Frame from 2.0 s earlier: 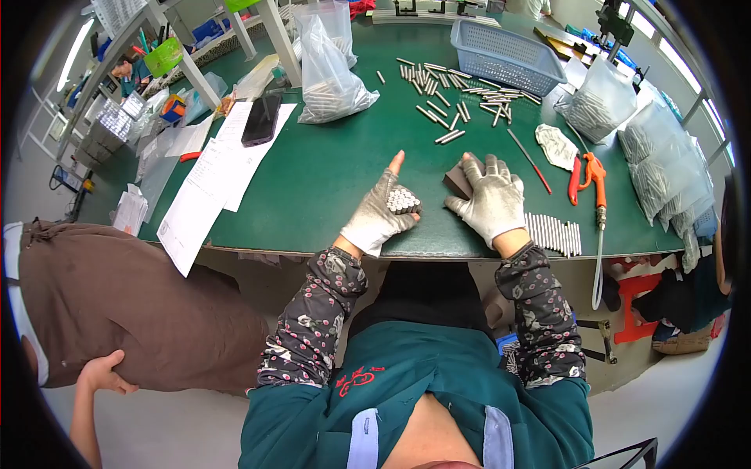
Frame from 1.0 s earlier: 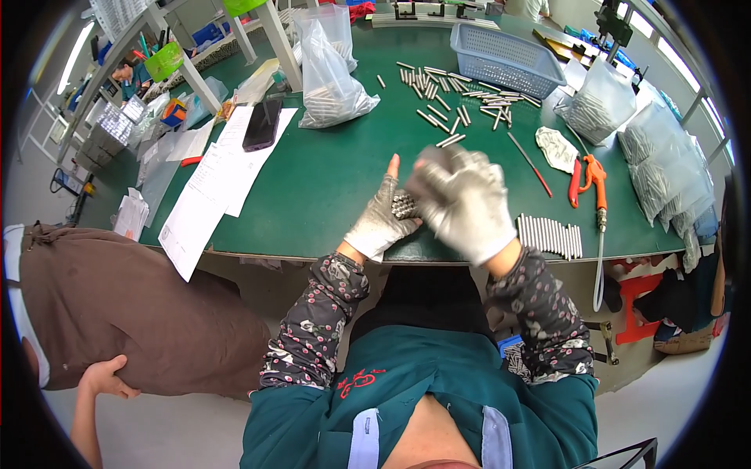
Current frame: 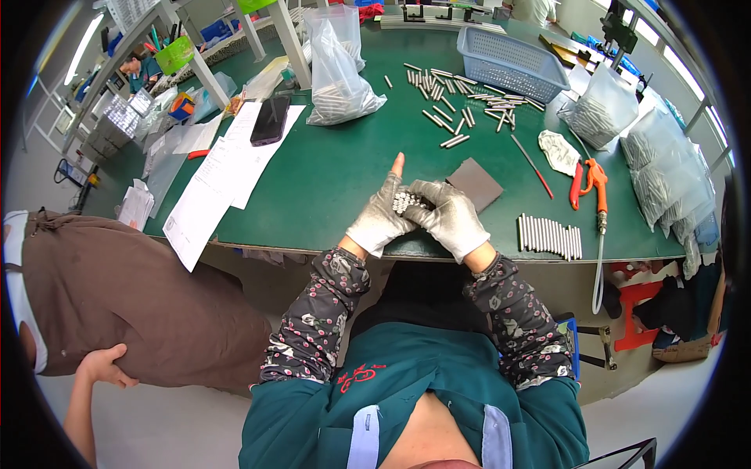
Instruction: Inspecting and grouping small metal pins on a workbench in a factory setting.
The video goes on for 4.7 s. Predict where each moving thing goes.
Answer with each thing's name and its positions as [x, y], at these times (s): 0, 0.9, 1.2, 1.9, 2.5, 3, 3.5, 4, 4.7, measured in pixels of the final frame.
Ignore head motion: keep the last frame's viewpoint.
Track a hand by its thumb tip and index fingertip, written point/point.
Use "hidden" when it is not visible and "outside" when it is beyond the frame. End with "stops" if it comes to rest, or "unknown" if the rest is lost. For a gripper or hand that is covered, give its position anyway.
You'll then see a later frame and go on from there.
bundle of metal pins: [406, 202] [399, 195] [400, 197] [406, 197] [406, 201] [406, 204] [407, 206] [404, 310] [417, 314]
left hand: [425, 222]/[394, 153] [420, 220]/[408, 178] [422, 219]/[410, 179] [420, 220]/[409, 190] [416, 221]/[408, 192] [408, 249]/[392, 194] [402, 235]/[388, 181] [442, 324]/[421, 277] [433, 321]/[423, 303]

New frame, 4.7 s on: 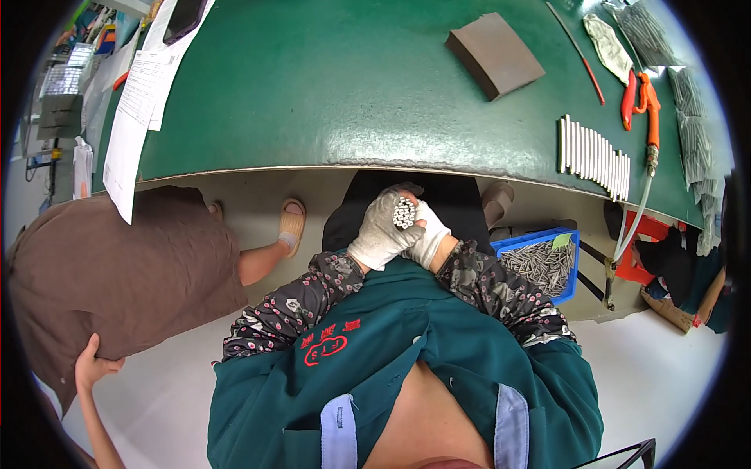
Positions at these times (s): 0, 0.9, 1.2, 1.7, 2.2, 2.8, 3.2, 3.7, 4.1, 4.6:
bundle of metal pins: [404, 215] [409, 214] [407, 220] [404, 216] [412, 220] [407, 200] [389, 108] [350, 29] [371, 48] [341, 45]
orange air blow gun: [649, 100] [649, 100] [649, 100] [649, 100] [649, 100] [649, 100] [649, 100] [649, 100] [640, 94] [694, 124]
left hand: [423, 228]/[411, 203] [432, 233]/[414, 203] [430, 237]/[414, 207] [428, 232]/[412, 209] [440, 244]/[423, 200] [465, 217]/[434, 179] [356, 43]/[375, 50] outside [397, 68]/[388, 40] [346, 18]/[329, 15]

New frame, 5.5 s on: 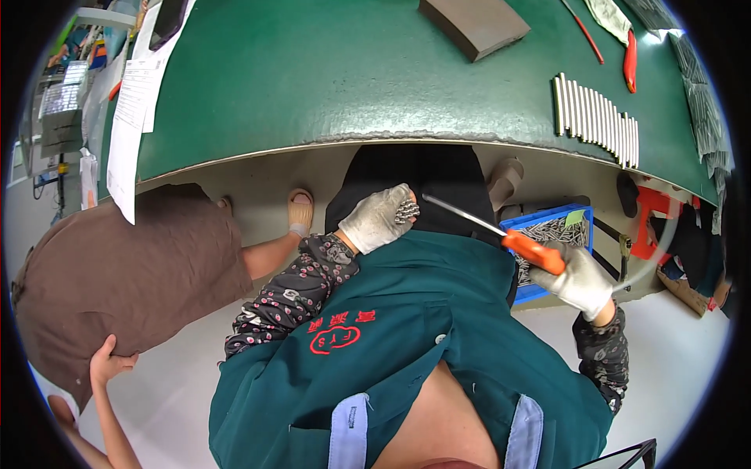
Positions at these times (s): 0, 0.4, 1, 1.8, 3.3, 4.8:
bundle of metal pins: [406, 212] [409, 218] [411, 219] [409, 213] [339, 33] [335, 36]
orange air blow gun: [534, 251] [513, 250] [516, 247] [552, 248] [675, 85] [675, 85]
left hand: [409, 220]/[409, 205] [409, 224]/[408, 209] [411, 227]/[409, 213] [409, 220]/[405, 206] [371, 52]/[357, 24] [374, 59]/outside
right hand: [531, 276]/[530, 262] [514, 271]/[533, 261] [514, 275]/[532, 263] [549, 277]/[550, 256] [496, 40]/outside [342, 54]/[346, 18]

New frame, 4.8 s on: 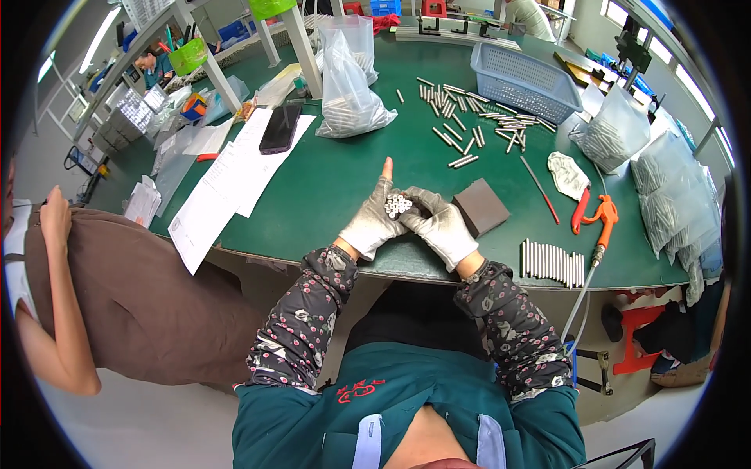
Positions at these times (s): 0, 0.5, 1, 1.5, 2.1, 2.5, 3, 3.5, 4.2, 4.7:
brown sanding block: [481, 206] [463, 204] [420, 203] [467, 186] [476, 194] [476, 194] [469, 188] [402, 200] [473, 197] [473, 197]
left hand: [418, 226]/[383, 157] [413, 225]/[391, 158] [414, 223]/[399, 160] [412, 226]/[396, 161] [416, 231]/[389, 159] [411, 229]/[386, 159] [409, 225]/[390, 160] [412, 222]/[385, 158] [408, 225]/[383, 159] [405, 238]/[393, 185]
right hand: [400, 219]/[405, 193] [441, 208]/[454, 174] [435, 215]/[437, 187] [462, 196]/[470, 178] [400, 216]/[404, 195] [402, 219]/[402, 197] [462, 210]/[478, 178] [422, 205]/[424, 185] [409, 212]/[431, 183] [371, 216]/[380, 199]

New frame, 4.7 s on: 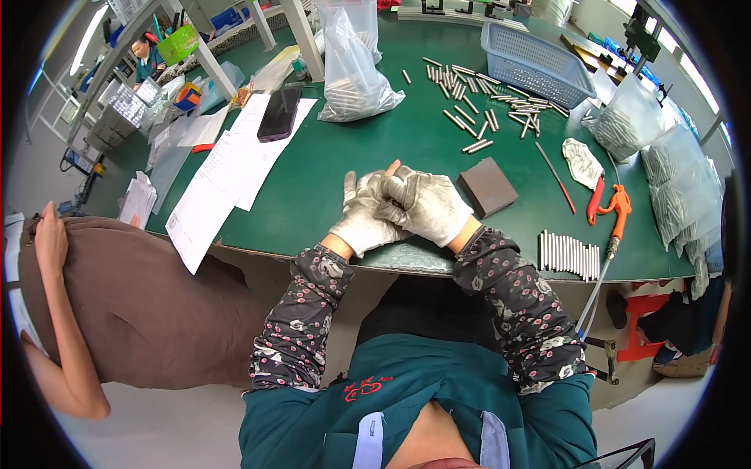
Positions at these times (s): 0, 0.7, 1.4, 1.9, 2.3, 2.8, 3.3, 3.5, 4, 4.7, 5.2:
bundle of metal pins: [408, 190] [411, 187] [421, 183] [417, 179] [415, 181] [414, 182] [417, 183] [418, 184] [416, 180] [302, 125] [293, 60]
left hand: [418, 231]/[405, 174] [434, 229]/[403, 146] [441, 189]/[437, 172] [439, 186]/[430, 170] [436, 187]/[426, 170] [438, 189]/[426, 174] [438, 191]/[427, 174] [438, 191]/[427, 175] [436, 187]/[424, 172] [286, 101]/[289, 109] [299, 37]/[297, 40]
right hand: [383, 208]/[392, 190] [418, 159]/[406, 165] [410, 175]/[394, 169] [407, 173]/[392, 168] [403, 173]/[389, 168] [394, 192]/[383, 178] [409, 182]/[398, 166] [398, 191]/[390, 171] [407, 169]/[396, 163] [401, 76]/[387, 64] [384, 52]/[366, 47]

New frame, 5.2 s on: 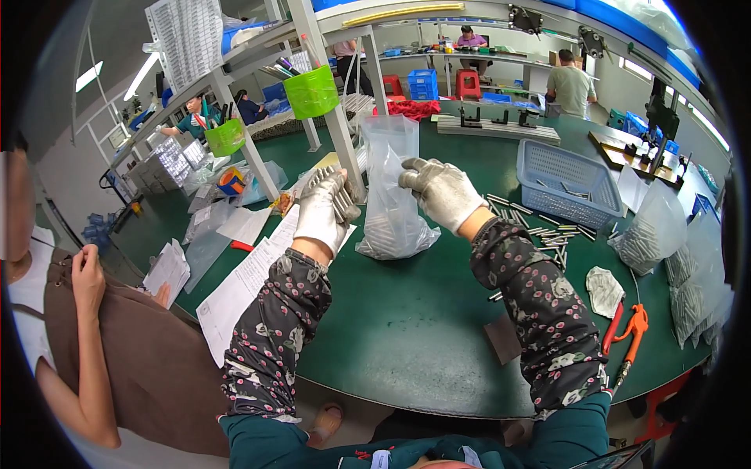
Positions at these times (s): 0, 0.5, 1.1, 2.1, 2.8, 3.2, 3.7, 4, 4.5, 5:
bundle of metal pins: [334, 195] [367, 157] [378, 130] [390, 189] hidden hidden hidden hidden hidden hidden
clear plastic bag of pins: [394, 213] [395, 219] [396, 212] [401, 217] [397, 218] [396, 219] [390, 198] [388, 207] stops
left hand: [341, 170]/[339, 174] [377, 131]/[374, 134] [395, 143]/[386, 142] [370, 204]/[369, 195] [394, 193]/[412, 179] [343, 208]/[363, 187] [336, 175]/[335, 167] [333, 195]/[349, 157] [400, 321]/[431, 299] [461, 363]/[491, 345]
right hand: [422, 190]/[405, 183] [430, 209]/[411, 201] [437, 200]/[423, 190] [430, 190]/[426, 184] [445, 189]/[435, 181] [453, 197]/[435, 190] [443, 154]/[434, 152] [462, 173]/[447, 146] outside unknown

